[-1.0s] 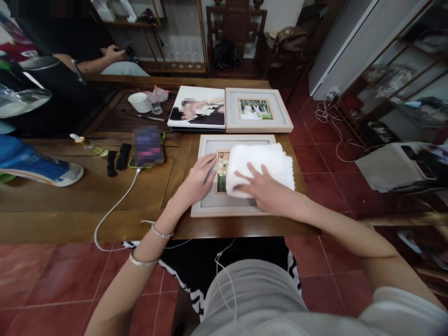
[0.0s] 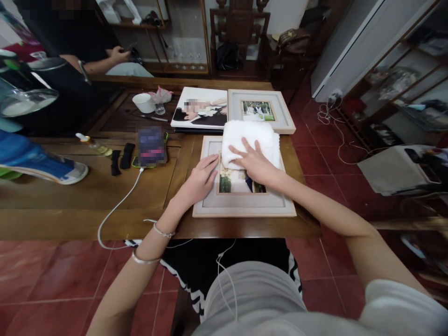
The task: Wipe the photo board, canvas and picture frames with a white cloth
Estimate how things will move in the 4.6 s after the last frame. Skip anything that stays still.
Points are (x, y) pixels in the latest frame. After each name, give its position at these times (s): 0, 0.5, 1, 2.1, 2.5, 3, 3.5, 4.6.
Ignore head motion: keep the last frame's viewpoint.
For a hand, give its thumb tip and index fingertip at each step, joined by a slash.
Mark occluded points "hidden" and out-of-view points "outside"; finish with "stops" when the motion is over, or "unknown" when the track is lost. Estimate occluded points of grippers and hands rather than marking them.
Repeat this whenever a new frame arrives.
white fluffy cloth: (251, 145) (252, 199) (246, 137) (292, 158) (224, 140) (270, 140) (290, 193) (273, 166)
right hand: (251, 165)/(229, 163) (270, 218)/(235, 225) (246, 159)/(224, 151) (300, 175)/(287, 171) (234, 153)/(217, 153) (277, 155)/(253, 154) (301, 217)/(267, 212) (274, 191)/(251, 183)

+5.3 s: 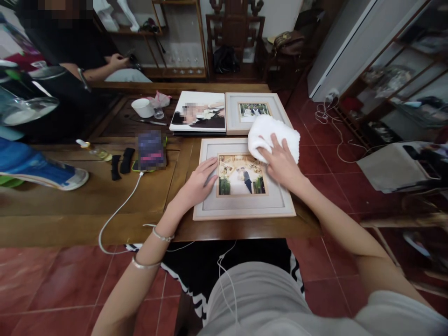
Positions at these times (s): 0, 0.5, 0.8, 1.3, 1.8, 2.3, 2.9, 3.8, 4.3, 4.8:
white fluffy cloth: (274, 140) (272, 189) (267, 184) (265, 141) (271, 200) (264, 140) (267, 204) (257, 163) (253, 179) (253, 148)
right hand: (273, 165)/(253, 150) (283, 214)/(251, 211) (277, 209)/(247, 202) (260, 162)/(243, 151) (278, 227)/(247, 221) (259, 159)/(244, 147) (276, 228)/(244, 230) (254, 186)/(233, 181) (251, 203)/(229, 198) (246, 170)/(230, 164)

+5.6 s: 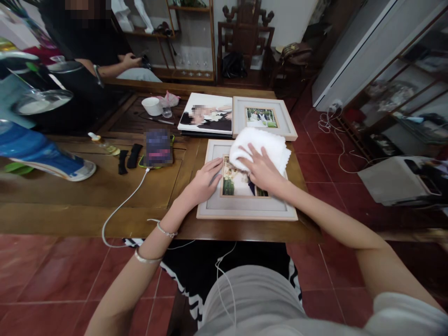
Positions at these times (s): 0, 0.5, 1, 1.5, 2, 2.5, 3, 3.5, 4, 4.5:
white fluffy cloth: (260, 152) (242, 168) (281, 192) (242, 130) (257, 147) (273, 177) (272, 142) (280, 192) (276, 157) (277, 180)
left hand: (223, 175)/(227, 163) (212, 165)/(214, 153) (221, 173)/(225, 161) stops
right hand: (252, 172)/(234, 161) (234, 191)/(215, 185) (283, 218)/(255, 217) (251, 155)/(229, 149) (269, 163)/(246, 161) (300, 193)/(269, 191) (278, 159)/(262, 151) (284, 213)/(262, 209) (269, 176)/(255, 163) (272, 202)/(256, 198)

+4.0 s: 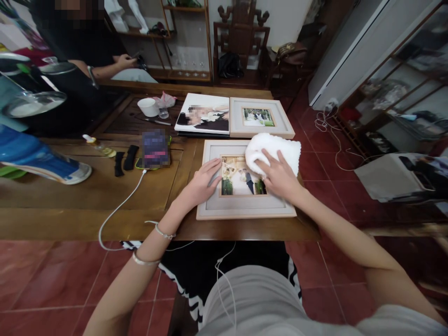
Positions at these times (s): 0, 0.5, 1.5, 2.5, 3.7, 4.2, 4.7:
white fluffy cloth: (273, 156) (275, 179) (268, 152) (267, 142) (260, 154) (258, 194) (261, 142)
right hand: (266, 175)/(252, 162) (270, 201)/(254, 197) (259, 171)/(246, 165) (259, 160)/(246, 153) (252, 173)/(237, 169) (258, 218)/(236, 216) (251, 161)/(238, 155)

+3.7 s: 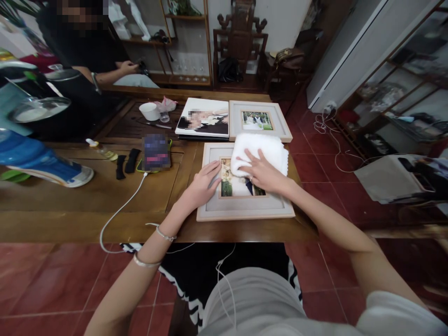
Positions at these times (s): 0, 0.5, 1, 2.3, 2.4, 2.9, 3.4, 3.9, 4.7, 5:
white fluffy cloth: (259, 156) (258, 196) (260, 144) (254, 170) (255, 186) (255, 171) (250, 164) (254, 192) (238, 181) (264, 190)
left hand: (221, 178)/(224, 165) (221, 179)/(223, 165) (221, 179)/(225, 165) (220, 177)/(225, 165) (220, 177)/(225, 165) (220, 177)/(225, 165) (219, 178)/(223, 164) (219, 177)/(224, 164) (215, 174)/(218, 155) (219, 176)/(220, 160)
right hand: (252, 175)/(237, 172) (258, 219)/(236, 218) (251, 163)/(237, 157) (247, 189)/(231, 189) (251, 207)/(233, 210) (248, 191)/(232, 186) (241, 184)/(226, 181) (251, 215)/(230, 214) (230, 205)/(215, 205) (257, 215)/(239, 215)

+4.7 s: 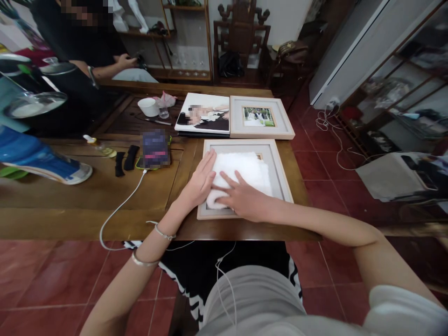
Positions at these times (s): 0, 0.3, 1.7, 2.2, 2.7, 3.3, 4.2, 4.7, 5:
white fluffy cloth: (239, 179) (265, 188) (284, 165) (286, 133) (266, 144) (300, 121) (273, 205) (268, 143) (274, 178)
left hand: (215, 172)/(219, 153) (220, 173)/(220, 157) (222, 177)/(224, 162) stops
right hand: (231, 203)/(215, 203) (259, 213)/(240, 213) (288, 183)/(267, 183) (295, 154)/(274, 141) (264, 160)/(249, 154) (303, 134)/(298, 131) (290, 224)/(255, 219) (265, 161)/(247, 150) (279, 198)/(251, 196)

